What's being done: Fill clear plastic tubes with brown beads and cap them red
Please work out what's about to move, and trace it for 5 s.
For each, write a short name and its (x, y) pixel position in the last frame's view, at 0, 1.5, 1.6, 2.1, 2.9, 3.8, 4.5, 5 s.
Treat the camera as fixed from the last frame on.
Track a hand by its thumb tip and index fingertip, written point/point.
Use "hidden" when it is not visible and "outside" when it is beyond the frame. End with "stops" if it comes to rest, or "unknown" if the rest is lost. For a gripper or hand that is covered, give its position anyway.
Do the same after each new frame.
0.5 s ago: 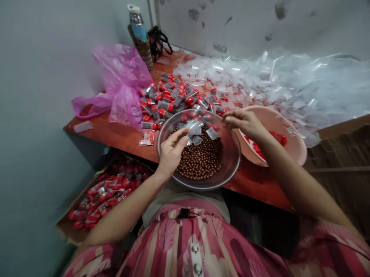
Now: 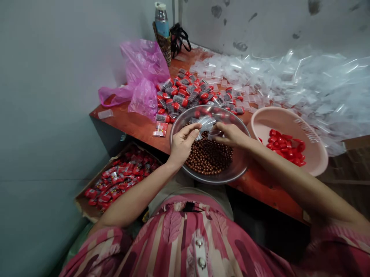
clear plastic tube: (213, 134) (214, 136) (215, 135) (215, 134) (202, 136) (199, 141) (201, 139) (201, 138)
red plastic cap: hidden (261, 140) (261, 140) (255, 132) (214, 134) (207, 139) (214, 136) (213, 137)
left hand: (199, 130)/(200, 125) (209, 136)/(207, 133) (210, 136)/(207, 133) (211, 137)/(207, 132) (206, 136)/(205, 132) (205, 143)/(210, 138) (207, 142)/(211, 136) (205, 140)/(210, 133)
right hand: (214, 138)/(211, 134) (269, 125)/(266, 127) (270, 133)/(268, 135) (250, 133)/(250, 134) (213, 139)/(210, 131) (213, 145)/(204, 138) (221, 134)/(215, 132) (210, 135)/(205, 137)

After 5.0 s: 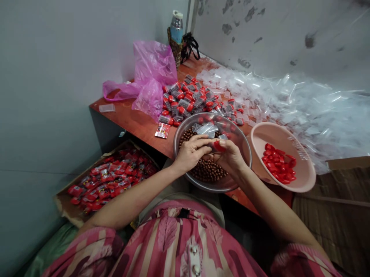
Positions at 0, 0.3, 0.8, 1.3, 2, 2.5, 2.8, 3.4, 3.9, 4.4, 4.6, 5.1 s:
clear plastic tube: (213, 146) (224, 111) hidden hidden hidden hidden hidden hidden hidden hidden hidden hidden
red plastic cap: (220, 145) (231, 106) hidden hidden hidden hidden hidden hidden hidden hidden hidden hidden
clear plastic tube: hidden (203, 146) (205, 145) (207, 144) (213, 142) (218, 142) (224, 145) (232, 145) (233, 146) (216, 148) (213, 147) (211, 146)
red plastic cap: hidden hidden hidden hidden hidden hidden hidden (256, 152) (263, 138) (221, 142) (222, 143) (219, 149)
left hand: (210, 148)/(216, 141) (202, 135)/(201, 123) (201, 133)/(201, 126) (198, 132)/(201, 128) (205, 138)/(205, 130) (211, 147)/(213, 138) (212, 148)/(212, 138) (216, 146)/(213, 140) (217, 148)/(217, 143) (217, 148)/(218, 143) (215, 146)/(217, 141) (214, 145)/(214, 139)
right hand: (216, 143)/(210, 145) (231, 101)/(224, 106) (206, 147)/(198, 145) (209, 144)/(207, 145) (208, 148)/(211, 143) (227, 144)/(225, 136) (256, 138)/(253, 134) (254, 153)/(253, 152) (267, 137)/(266, 128) (221, 141)/(220, 131) (223, 140)/(221, 131) (218, 150)/(214, 139)

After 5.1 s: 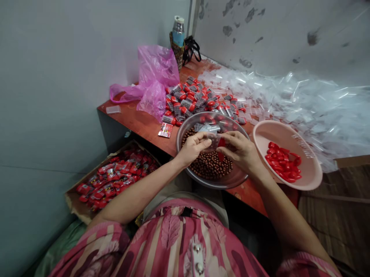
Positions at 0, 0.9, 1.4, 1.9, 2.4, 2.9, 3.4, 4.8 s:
clear plastic tube: (212, 141) (218, 142) (215, 144) (215, 150) (212, 141) (217, 146) (214, 144) hidden
red plastic cap: (221, 146) (226, 134) (221, 143) (220, 150) (216, 140) (224, 145) (218, 142) hidden
clear plastic tube: (226, 137) (226, 137) (226, 137) (226, 137) (226, 137) (226, 137) (226, 137) (209, 157)
left hand: (215, 141)/(216, 137) (214, 145)/(219, 138) (213, 147)/(219, 141) (213, 153)/(221, 148) (213, 145)/(219, 141) (216, 149)/(221, 142) (213, 145)/(218, 134) (206, 136)/(208, 131)
right hand: (220, 147)/(216, 136) (226, 139)/(226, 124) (222, 149)/(220, 142) (225, 155)/(219, 152) (220, 146)/(215, 137) (229, 145)/(222, 140) (222, 139)/(218, 140) (211, 161)/(207, 163)

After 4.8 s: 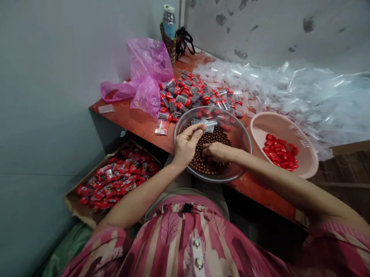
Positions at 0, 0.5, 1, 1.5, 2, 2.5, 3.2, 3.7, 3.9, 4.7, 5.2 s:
clear plastic tube: (206, 152) (210, 139) (211, 134) (207, 135) (204, 136) (211, 137) (215, 143) (213, 145) (210, 137) (211, 140) (226, 106)
red plastic cap: hidden hidden hidden hidden hidden hidden (224, 139) (217, 143) (218, 132) (218, 137) (231, 100)
left hand: (202, 130)/(204, 125) (204, 133)/(206, 124) (211, 137)/(212, 130) (216, 140)/(214, 134) (213, 138)/(209, 131) (218, 139)/(217, 133) (214, 146)/(221, 140) (211, 146)/(220, 142) (212, 140)/(216, 133) (211, 143)/(218, 134) (210, 138)/(211, 127)
right hand: (209, 156)/(205, 158) (210, 147)/(210, 140) (220, 140)/(219, 132) (277, 135)/(273, 134) unknown

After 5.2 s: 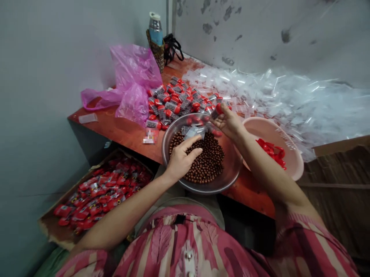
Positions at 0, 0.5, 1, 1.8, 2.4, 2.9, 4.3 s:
clear plastic tube: hidden (206, 129) (206, 129) (211, 148) (191, 152) (203, 149) (218, 153)
left hand: (200, 149)/(201, 137) (202, 148)/(202, 140) (189, 140)/(190, 132) (188, 141)/(191, 134) (185, 141)/(188, 132) (203, 149)/(204, 142) (212, 154)/(215, 149)
right hand: (221, 102)/(211, 108) (259, 127)/(258, 127) (241, 123)/(239, 122) (213, 145)/(213, 149) (194, 160)/(193, 152) (201, 155)/(203, 145) (233, 136)/(236, 131)

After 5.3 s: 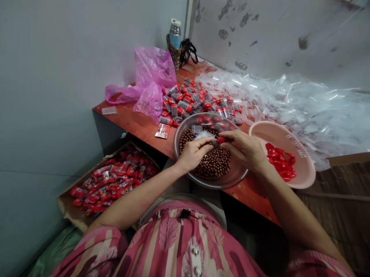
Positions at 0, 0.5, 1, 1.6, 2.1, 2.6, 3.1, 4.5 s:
clear plastic tube: (214, 143) (211, 147) (211, 144) (212, 146) (224, 119) hidden hidden hidden
red plastic cap: (223, 139) (216, 147) (223, 140) (219, 145) (231, 115) hidden hidden hidden
clear plastic tube: hidden hidden hidden hidden (211, 135) (211, 135) (211, 135) (211, 145)
left hand: (213, 146)/(217, 142) (211, 151)/(218, 146) (212, 143)/(215, 137) (210, 148)/(217, 142) (209, 144)/(210, 134) (214, 145)/(213, 139) (213, 143)/(211, 139) (212, 142)/(208, 137)
right hand: (223, 144)/(220, 138) (218, 152)/(213, 147) (233, 146)/(230, 135) (219, 143)/(216, 144) (231, 108)/(224, 112) unknown

